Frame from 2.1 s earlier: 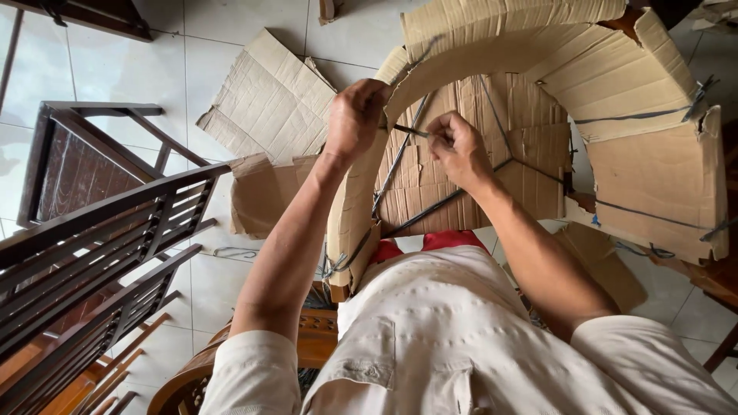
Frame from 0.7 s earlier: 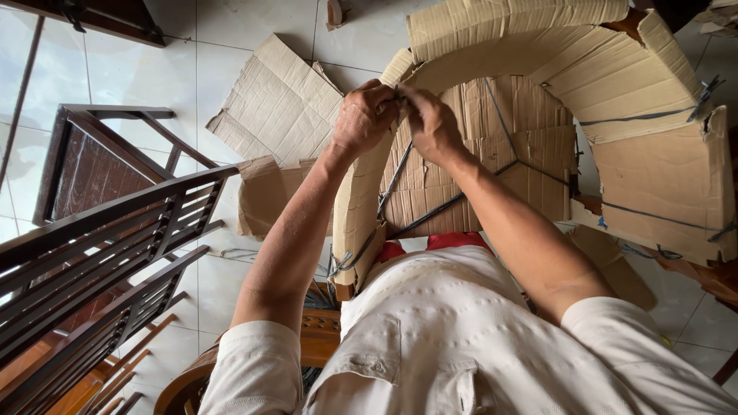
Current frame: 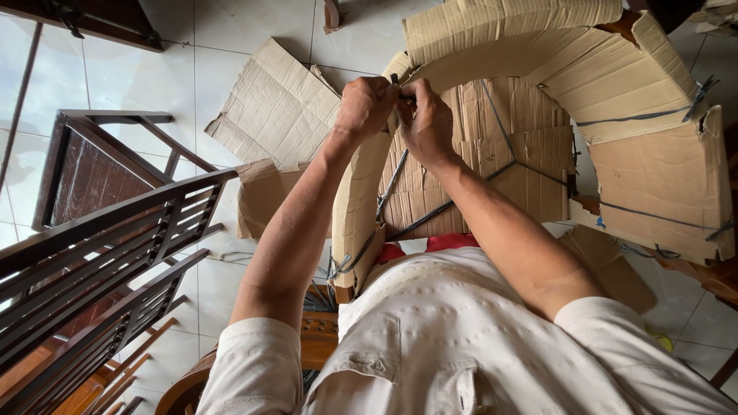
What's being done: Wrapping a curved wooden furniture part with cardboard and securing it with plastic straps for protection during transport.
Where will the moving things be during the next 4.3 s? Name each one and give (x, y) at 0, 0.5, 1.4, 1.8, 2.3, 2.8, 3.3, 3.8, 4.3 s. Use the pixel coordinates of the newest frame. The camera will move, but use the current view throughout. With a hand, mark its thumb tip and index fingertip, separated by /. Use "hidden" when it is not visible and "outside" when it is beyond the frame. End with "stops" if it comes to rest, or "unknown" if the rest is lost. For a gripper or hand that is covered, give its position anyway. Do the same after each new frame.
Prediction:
dark gray plastic strap: (397, 88) (393, 90) (381, 97) (378, 98) (382, 104) (392, 107) (386, 92) (381, 88) (378, 90)
left hand: (396, 91)/(389, 101) (381, 90)/(381, 75) (367, 106)/(366, 109) (392, 109)/(383, 106) (350, 99)/(351, 113) (384, 86)/(378, 99) (385, 99)/(382, 104) (382, 91)/(377, 97) (367, 98)/(367, 79)
right hand: (398, 104)/(401, 95) (394, 97)/(394, 95) (394, 96)/(393, 100) (387, 92)/(384, 101) (414, 99)/(425, 117) (430, 122)/(423, 126) (421, 45)/(411, 43) (389, 90)/(391, 98) (383, 99)/(382, 91)

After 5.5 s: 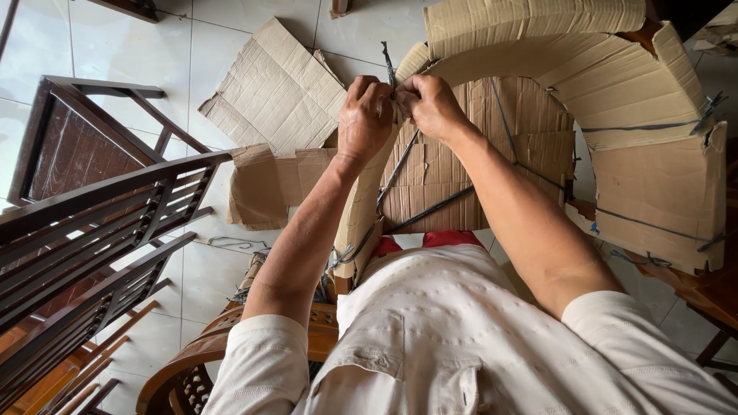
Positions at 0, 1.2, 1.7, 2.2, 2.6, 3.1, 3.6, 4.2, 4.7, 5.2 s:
dark gray plastic strap: (393, 88) (393, 94) (393, 104) stops
left hand: (385, 97)/(389, 91) (384, 103)/(383, 97) (368, 119)/(362, 97) (362, 188)/(345, 179) (362, 190)/(343, 187) (366, 187)/(344, 172) (431, 310)/(433, 300) (380, 348)/(384, 343) (321, 335)/(322, 333) (278, 414)/outside
right hand: (398, 94)/(397, 101) (407, 90)/(410, 97) (445, 107)/(442, 116) (498, 245)/(497, 247) (465, 175)/(465, 175) (513, 205)/(512, 206) (439, 245)/(439, 246) (318, 354)/(298, 334) stops

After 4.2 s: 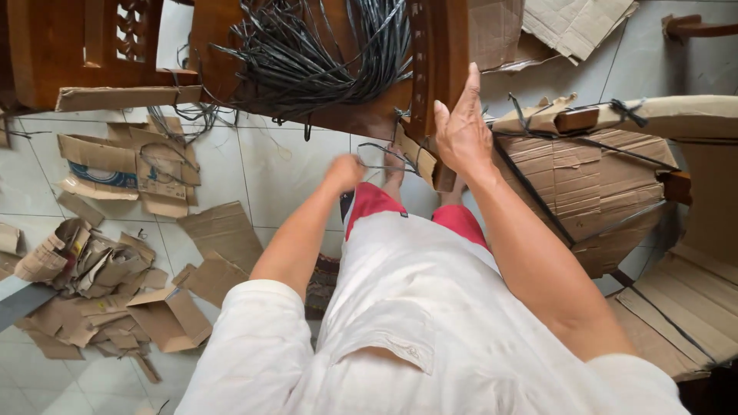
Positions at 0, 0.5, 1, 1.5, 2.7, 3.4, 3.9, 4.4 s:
dark gray plastic strap: hidden hidden (336, 41) (543, 183) (648, 330) (689, 233) outside outside
left hand: (362, 170)/(361, 171) (345, 86)/(339, 85) (340, 58)/(323, 34) (530, 194)/(541, 185) (593, 80)/(594, 71) (685, 262)/(666, 264) outside/(732, 269) outside
right hand: (439, 103)/(476, 66) (438, 101)/(475, 62) (438, 102)/(475, 65) (599, 157)/(571, 164) outside/(726, 334) (628, 259)/(619, 258) (704, 275)/(703, 269) (713, 275)/(712, 266)

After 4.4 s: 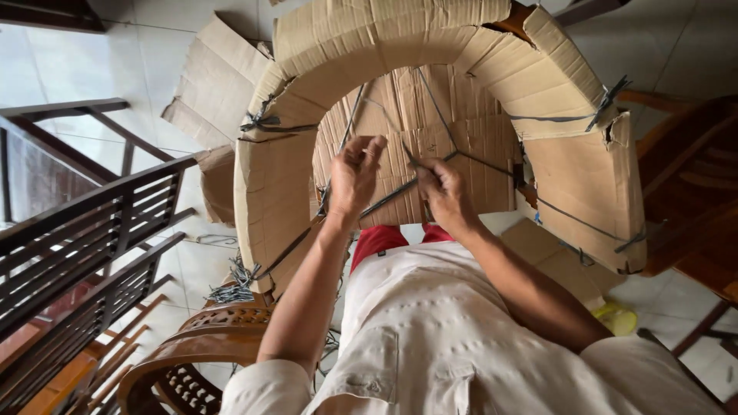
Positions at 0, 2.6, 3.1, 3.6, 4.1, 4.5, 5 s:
dark gray plastic strap: (399, 136) hidden (387, 84) (379, 77) (379, 18) (394, 21) (381, 13)
left hand: (381, 139)/(385, 146) (398, 89)/(404, 89) (390, 96)/(403, 98) (406, 103)/(408, 116) (376, 72)/(388, 74) (375, 23)/(380, 25) (373, 31)/(380, 27)
right hand: (420, 174)/(411, 171) (406, 32)/(408, 41) unknown

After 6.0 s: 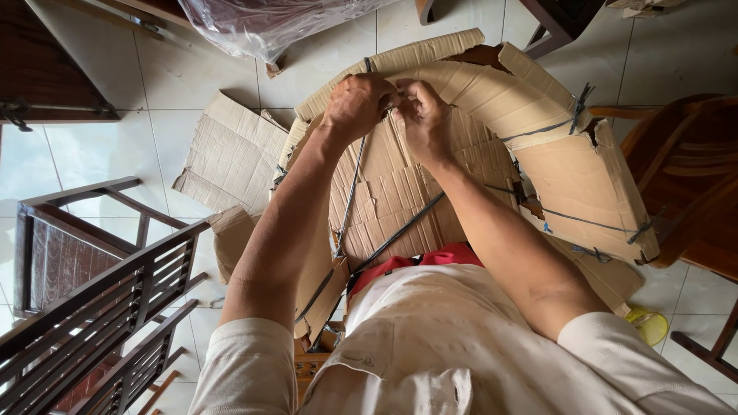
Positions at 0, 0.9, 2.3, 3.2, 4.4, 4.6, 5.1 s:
right hand: (398, 99)/(397, 93) (401, 92)/(405, 98) (407, 96)/(398, 93) (377, 113)/(380, 122) (390, 103)/(395, 107) (388, 105)/(394, 103) (392, 98)/(393, 99)

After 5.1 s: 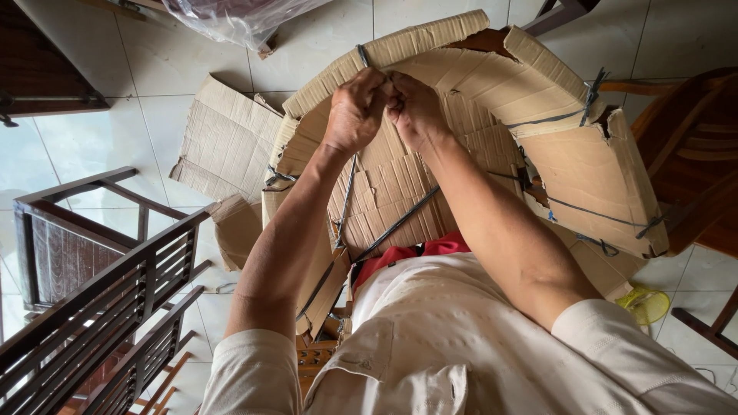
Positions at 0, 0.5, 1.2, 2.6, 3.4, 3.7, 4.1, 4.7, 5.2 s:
dark gray plastic strap: (364, 58) (368, 58) (388, 77) (371, 64) stops
left hand: (385, 85)/(384, 95) (379, 71)/(379, 85) (381, 54)/(383, 62) (329, 7)/(339, 25) (373, 87)/(377, 92) (384, 81)/(389, 89) (383, 81)/(388, 86) (375, 85)/(374, 79) (379, 92)/(378, 93)
right hand: (389, 84)/(391, 87) (401, 94)/(397, 87) (400, 93)/(404, 105) (399, 80)/(393, 92) (398, 82)/(394, 91) (393, 82)/(389, 93) (399, 92)/(394, 95) (390, 74)/(390, 81) (388, 92)/(373, 81)

